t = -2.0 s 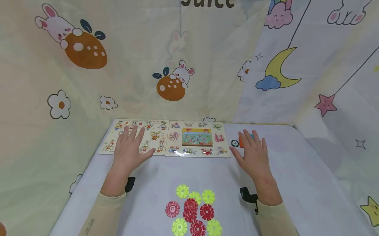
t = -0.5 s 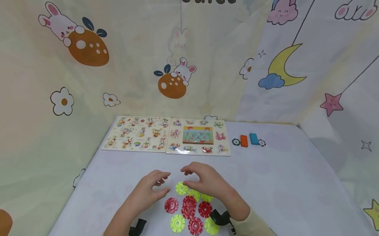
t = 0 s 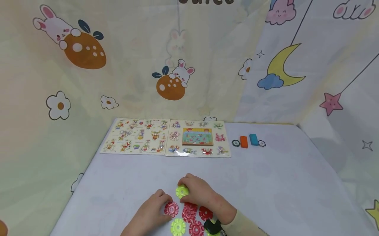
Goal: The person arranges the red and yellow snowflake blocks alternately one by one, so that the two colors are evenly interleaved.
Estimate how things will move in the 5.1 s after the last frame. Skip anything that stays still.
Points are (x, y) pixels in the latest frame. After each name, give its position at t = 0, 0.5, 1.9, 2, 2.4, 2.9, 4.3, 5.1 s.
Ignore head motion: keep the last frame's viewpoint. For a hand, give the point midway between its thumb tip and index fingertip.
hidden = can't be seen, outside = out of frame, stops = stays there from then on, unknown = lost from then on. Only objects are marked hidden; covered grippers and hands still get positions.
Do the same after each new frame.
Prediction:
red snowflake block: (171, 209) (171, 209) (147, 163) (144, 163) (137, 166) stops
yellow snowflake block: (182, 191) (183, 192) (184, 192) (184, 192) (183, 192) (185, 191) (149, 167) (149, 167)
left hand: (174, 212) (174, 214) (148, 166) (146, 166) (138, 169) (137, 171) (139, 169) (146, 168)
right hand: (179, 195) (182, 196) (183, 195) (183, 196) (182, 195) (183, 191) (150, 168) (151, 168)

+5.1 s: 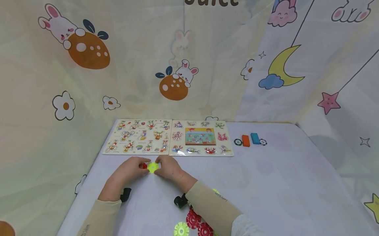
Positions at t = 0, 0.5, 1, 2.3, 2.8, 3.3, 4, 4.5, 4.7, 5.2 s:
red snowflake block: (197, 207) (197, 207) (197, 207) (194, 210) (196, 217) (189, 190) (169, 166) (166, 168) stops
right hand: (156, 169) (156, 169) (168, 171) (194, 213) (196, 219) (188, 191) (168, 167) stops

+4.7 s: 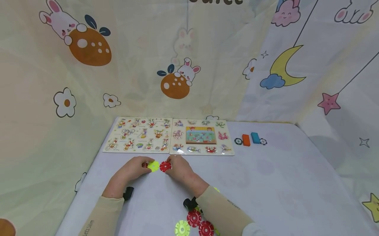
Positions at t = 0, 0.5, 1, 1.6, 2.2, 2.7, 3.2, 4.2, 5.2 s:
yellow snowflake block: (216, 190) (216, 190) (216, 190) (216, 190) (216, 190) (214, 194) (213, 193) (201, 169) (177, 165)
left hand: (153, 167) (156, 166) (165, 167) (165, 168) (164, 167) (164, 167) (167, 167) stops
right hand: (167, 169) (167, 168) (168, 168) (180, 173) (204, 184) (214, 193) (214, 194) (200, 169) (179, 166)

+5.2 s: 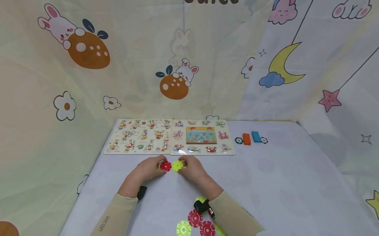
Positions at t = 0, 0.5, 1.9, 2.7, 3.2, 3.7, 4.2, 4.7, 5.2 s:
red snowflake block: (215, 210) (215, 210) (215, 210) (215, 210) (214, 211) (203, 174) (190, 167) stops
left hand: (167, 168) (169, 166) (179, 167) (179, 167) (179, 167) (179, 167) (179, 167) (179, 167) (189, 165)
right hand: (180, 166) (181, 167) (199, 182) (213, 211) (210, 208) (203, 175) (191, 167) stops

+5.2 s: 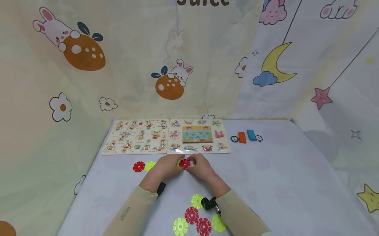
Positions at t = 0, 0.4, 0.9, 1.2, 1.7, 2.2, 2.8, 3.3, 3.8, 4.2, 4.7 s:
yellow snowflake block: (197, 201) (197, 201) (197, 201) (198, 201) (197, 202) (199, 183) (196, 162) stops
left hand: (185, 164) (187, 166) (186, 165) (186, 166) (186, 166) (186, 166) (187, 166) (187, 165) (198, 166) stops
right hand: (188, 165) (189, 166) (196, 184) (196, 202) (196, 205) (195, 182) (196, 163) (199, 166) (199, 166) (202, 169) (194, 210)

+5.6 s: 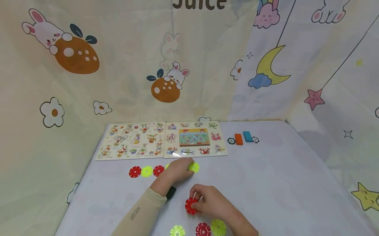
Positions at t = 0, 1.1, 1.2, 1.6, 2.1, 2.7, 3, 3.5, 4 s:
red snowflake block: (192, 206) (205, 166) stops
yellow snowflake block: (178, 231) (178, 231) (178, 231) (178, 231) (178, 231) (178, 231) (174, 231) (178, 232) (198, 191)
left hand: (195, 169) (196, 170) (197, 169) (205, 169) stops
right hand: (192, 205) (210, 168) (210, 168) (210, 168) (195, 194) outside outside outside (197, 193)

